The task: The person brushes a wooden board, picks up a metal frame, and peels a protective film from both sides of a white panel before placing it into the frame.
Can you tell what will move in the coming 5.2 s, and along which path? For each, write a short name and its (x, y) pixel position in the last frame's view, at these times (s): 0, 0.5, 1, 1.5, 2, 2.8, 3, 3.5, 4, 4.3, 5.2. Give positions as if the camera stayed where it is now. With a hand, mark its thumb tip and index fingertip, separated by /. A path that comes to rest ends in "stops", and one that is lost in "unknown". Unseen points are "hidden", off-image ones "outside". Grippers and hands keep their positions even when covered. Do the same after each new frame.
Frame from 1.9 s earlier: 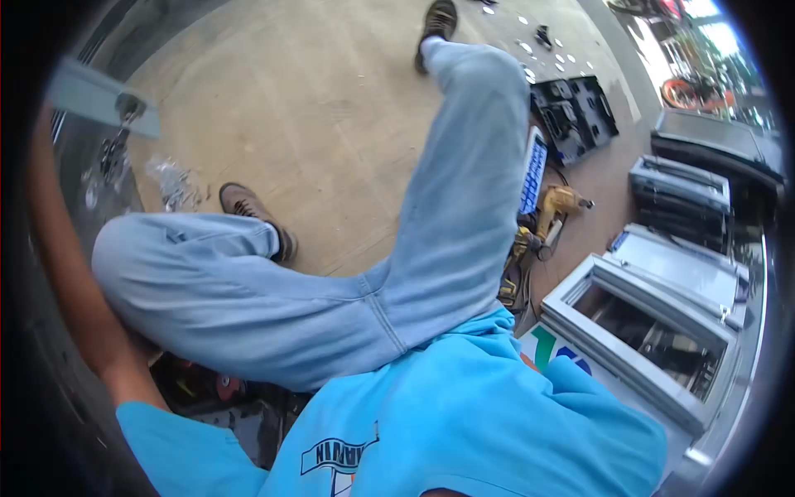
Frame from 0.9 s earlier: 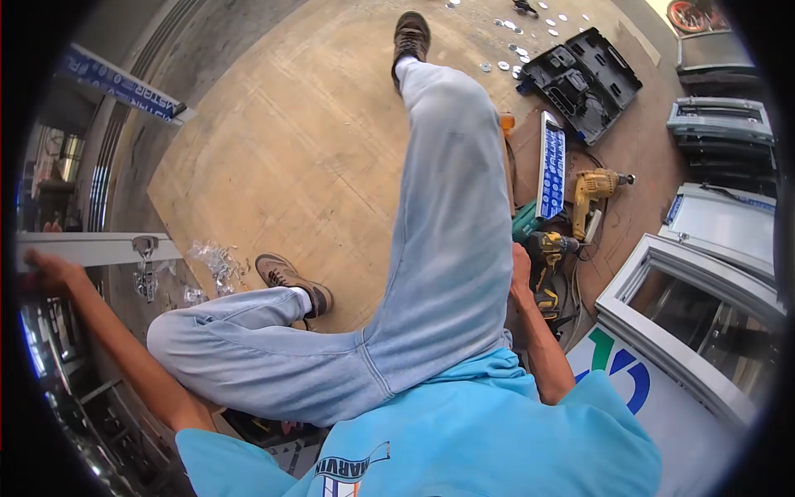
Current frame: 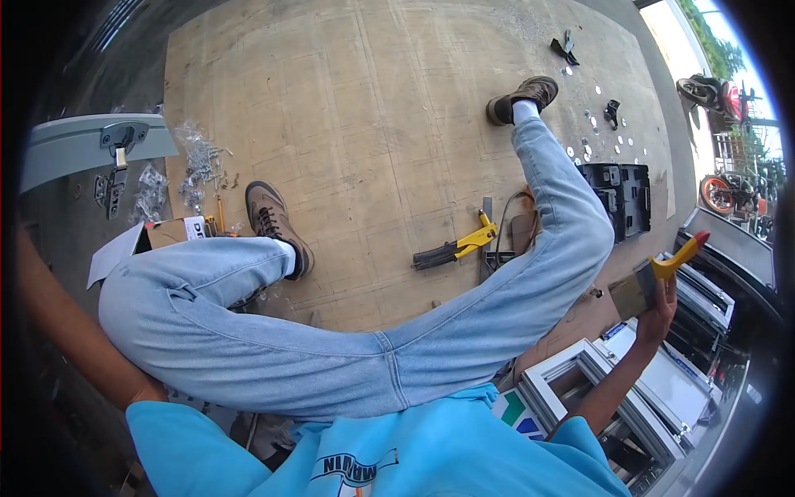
yellow paintbrush with red tip: (656, 273) (341, 259) (371, 210) (434, 103) (495, 52) (497, 26) (230, 31) (557, 45) (180, 57) (544, 38) (528, 53)
three-sided aluminum frame: (93, 144) (100, 140) (80, 174) (67, 232) (72, 274) (72, 239) (72, 226) (82, 280) (81, 254) (148, 91) (78, 225)
right hand: (654, 280)/(660, 261) (334, 289)/(335, 281) (371, 218)/(369, 210) (409, 102)/(416, 100) (467, 43)/(471, 42) (483, 19)/(487, 19) (218, 37)/(221, 33) (539, 34)/(549, 38) (182, 59)/(182, 61) (531, 20)/(533, 23) (531, 47)/(532, 45)

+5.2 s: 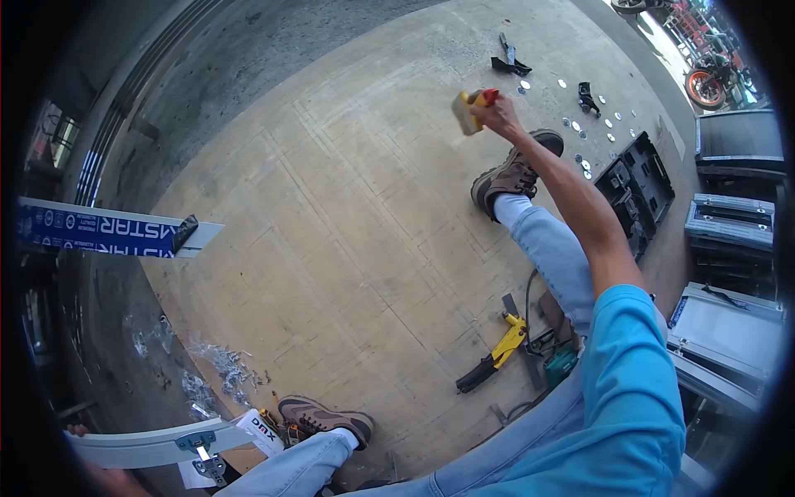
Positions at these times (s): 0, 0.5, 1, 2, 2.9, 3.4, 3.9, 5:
yellow paintbrush with red tip: (472, 108) (609, 136) (566, 226) hidden hidden (546, 202) stops
three-sided aluminum frame: (149, 447) (149, 432) (118, 476) hidden (289, 290) (571, 416) stops
right hand: (471, 107)/(470, 101) (604, 126)/(605, 129) (563, 225)/(560, 221) outside/(133, 457) (360, 364)/(353, 329) (567, 329)/(561, 299) (560, 334)/(551, 321) outside

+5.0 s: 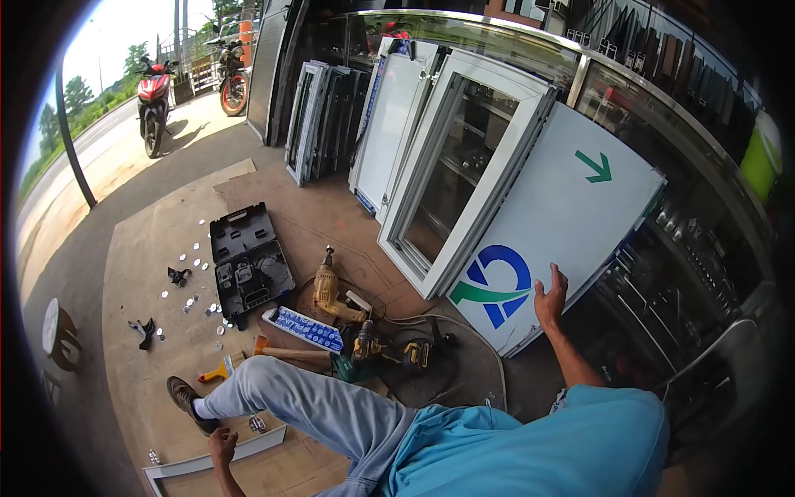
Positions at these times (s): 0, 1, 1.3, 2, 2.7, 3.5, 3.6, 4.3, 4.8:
white rectangular panel: (553, 224) (553, 224) (553, 224) (553, 224) (556, 224) (554, 217) (551, 217) (411, 138) (274, 380)
left hand: (234, 435)/(226, 431) (228, 444)/(222, 440) (211, 449)/(210, 443) (216, 443)/(214, 438) (223, 443)/(220, 439) (217, 439)/(214, 435) (222, 445)/(217, 441) (185, 468)/(178, 464) unknown
right hand: (538, 283)/(554, 265) (606, 232)/(633, 227) (587, 239)/(614, 230) (587, 247)/(621, 239) (657, 175)/(671, 165) (661, 174)/(667, 169) (653, 180)/(661, 178) (505, 18)/outside unknown

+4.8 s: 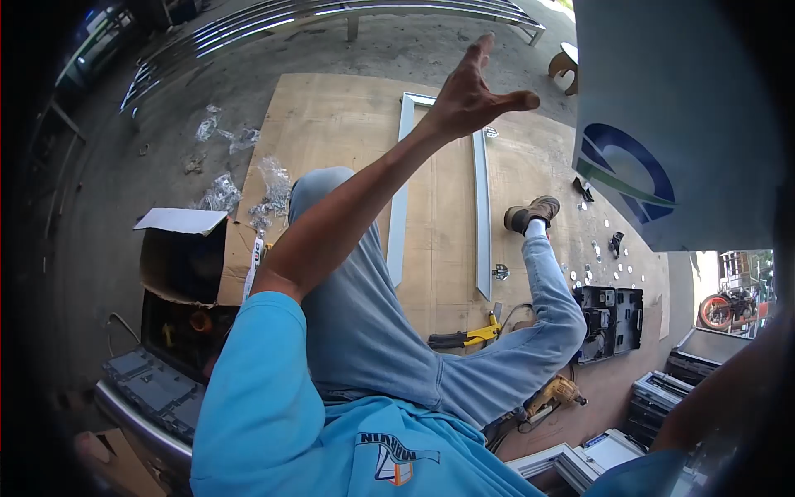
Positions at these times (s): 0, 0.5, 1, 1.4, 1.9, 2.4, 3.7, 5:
white rectangular panel: (632, 385) (418, 48) (369, 41) (324, 14) (334, 63) outside (407, 14) (454, 21)

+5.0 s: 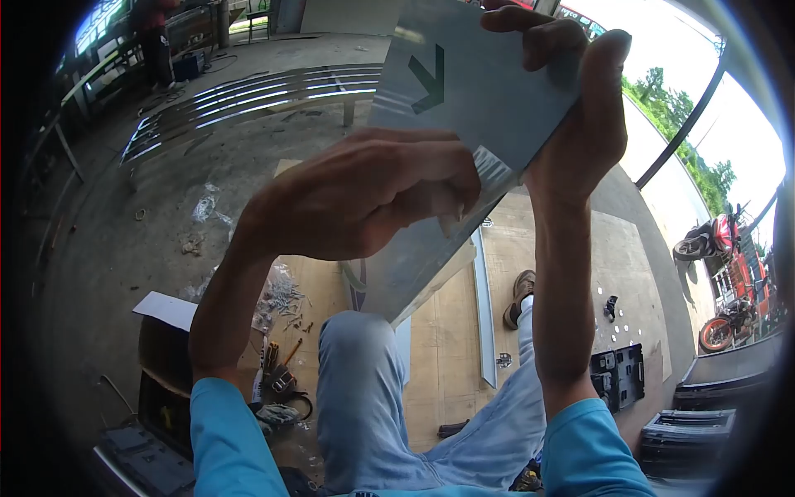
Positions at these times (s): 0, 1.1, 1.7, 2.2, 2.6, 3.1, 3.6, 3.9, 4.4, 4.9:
white rectangular panel: (460, 124) (441, 173) (451, 224) (436, 222) (428, 228) (425, 228) (467, 203) (488, 211) (517, 198) (484, 224)
printed protective film with black backing: hidden hidden hidden hidden hidden (468, 42) (470, 28) (476, 26) (412, 56) (375, 77)
left hand: (444, 207)/(448, 206) (330, 96)/(332, 71) (507, 44)/(542, 16) (500, 30)/(535, 9) (490, 20)/(540, 10) (423, 62)/(449, 44) (444, 37)/(464, 12) (459, 60)/(448, 28) (432, 80)/(418, 40) (296, 126)/(284, 105)
right hand: (632, 57)/(529, 42) (448, 121)/outside unknown

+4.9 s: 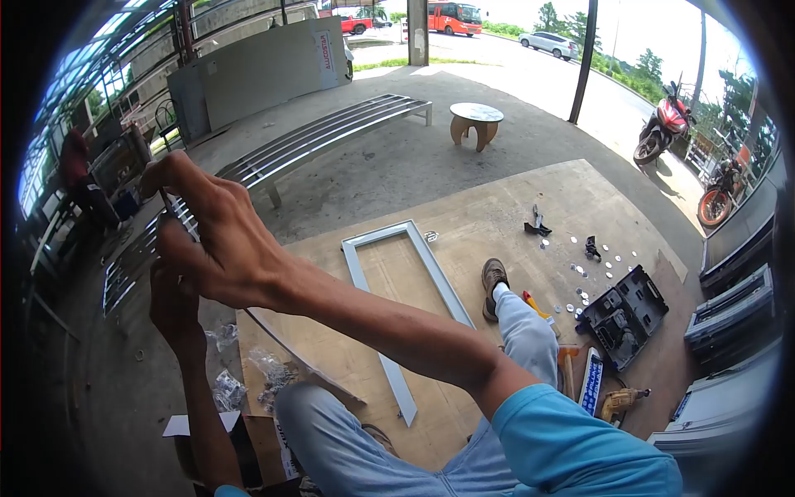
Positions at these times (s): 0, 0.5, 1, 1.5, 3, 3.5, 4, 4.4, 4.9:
white rectangular panel: (255, 313) (264, 341) (219, 298) (197, 293) (196, 317) (204, 295) (212, 275) (218, 261) (241, 247)
printed protective film with black backing: (201, 219) (207, 225) (222, 229) (204, 228) (194, 230) (194, 228) (194, 226) (193, 223) (212, 223)
left hand: (182, 272)/(173, 257) (190, 192)/(179, 173) (215, 248)/(202, 212) (174, 249)/(156, 196) (128, 241)/(123, 226) unknown
right hand: (171, 236)/(162, 188) (200, 203)/(193, 170) (217, 189)/(215, 156) (203, 194)/(201, 158) (184, 165)/(201, 151) unknown

